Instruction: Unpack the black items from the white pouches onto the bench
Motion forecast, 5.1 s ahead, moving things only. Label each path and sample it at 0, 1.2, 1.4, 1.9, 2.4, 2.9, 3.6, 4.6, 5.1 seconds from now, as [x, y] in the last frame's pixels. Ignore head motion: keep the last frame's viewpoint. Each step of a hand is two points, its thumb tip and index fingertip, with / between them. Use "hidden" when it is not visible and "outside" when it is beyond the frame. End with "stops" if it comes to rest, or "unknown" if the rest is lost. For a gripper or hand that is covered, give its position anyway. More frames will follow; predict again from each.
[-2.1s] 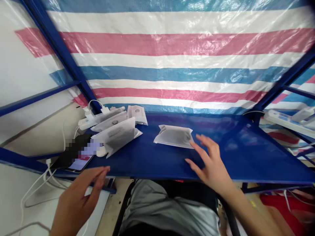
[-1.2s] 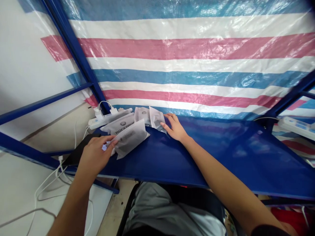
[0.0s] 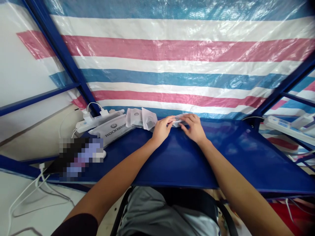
translucent white pouch with label: [176, 121] [180, 121] [182, 123] [182, 120] [187, 124] [186, 120] [188, 140] [174, 138] [169, 137]
black fabric sleeves with orange logo: hidden [180, 122] [182, 123] [186, 120] [189, 126] [191, 123] [202, 121] [198, 125] [188, 137]
left hand: [172, 123]/[176, 117] [173, 123]/[179, 120] [173, 123]/[177, 119] [177, 123]/[169, 111] [175, 122]/[178, 126] [171, 118]/[172, 125] [184, 138]/[190, 133] [181, 138]/[182, 131] unknown
right hand: [180, 124]/[178, 119] [187, 123]/[184, 118] [186, 123]/[187, 127] [186, 123]/[190, 113] [182, 130]/[180, 123] [194, 122]/[192, 123] [200, 116]/[204, 119] [199, 122]/[204, 123] [212, 114]/[202, 118]

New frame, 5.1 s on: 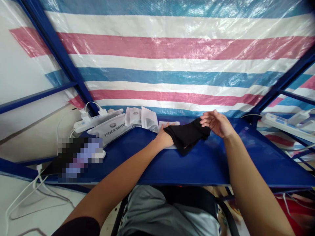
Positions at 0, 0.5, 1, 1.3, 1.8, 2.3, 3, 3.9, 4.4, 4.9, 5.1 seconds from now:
translucent white pouch: [150, 119] [150, 119] [150, 119] [150, 119] [150, 119] [150, 119] [146, 118] [168, 117] [171, 117] [166, 116] [162, 118]
translucent white pouch with label: [169, 133] [169, 133] [169, 133] [169, 133] [169, 133] [169, 133] [169, 133] [174, 146] stops
black fabric sleeves with orange logo: [188, 136] [193, 137] [232, 143] [236, 147] [233, 145] [225, 149] [233, 149] stops
right hand: [212, 112]/[201, 116] [195, 127]/[196, 123] [221, 127]/[226, 127] [224, 128]/[229, 128] [210, 123]/[212, 124] [203, 126]/[207, 128] [182, 121]/[182, 119] [174, 130]/[177, 130] [179, 117]/[182, 114] [178, 120]/[178, 119] [175, 125]/[174, 123]

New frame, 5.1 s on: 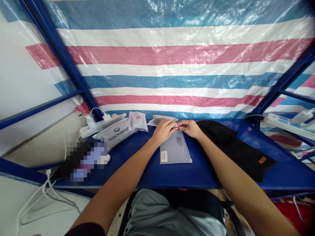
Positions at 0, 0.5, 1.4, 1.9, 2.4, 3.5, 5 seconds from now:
translucent white pouch: [164, 121] [164, 121] [172, 119] [176, 119] [175, 113] [177, 116] [175, 146]
black fabric sleeves: hidden hidden [174, 118] [179, 118] [176, 113] [198, 108] [184, 113]
left hand: [176, 127]/[177, 126] [176, 127]/[176, 127] [163, 122]/[167, 118] [166, 121]/[167, 113] [170, 120]/[169, 127] [170, 119]/[172, 119] [177, 124]/[174, 115]
right hand: [177, 127]/[176, 126] [177, 127]/[179, 127] [184, 122]/[180, 121] [183, 121]/[182, 113] [184, 118]/[181, 117] [199, 111]/[195, 112] [191, 111]/[189, 114]

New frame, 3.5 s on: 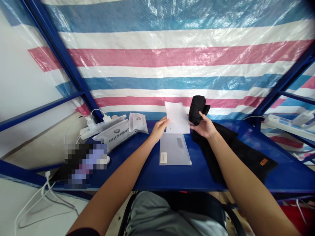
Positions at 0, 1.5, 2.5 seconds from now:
translucent white pouch: [177, 118] [175, 148] [175, 148]
black fabric sleeves: [198, 109] [184, 115] [232, 122]
left hand: [170, 120]/[172, 121] [177, 126]/[174, 117] [179, 140]/[182, 136]
right hand: [199, 112]/[195, 113] [191, 112]/[189, 115] [221, 102]/[236, 95]

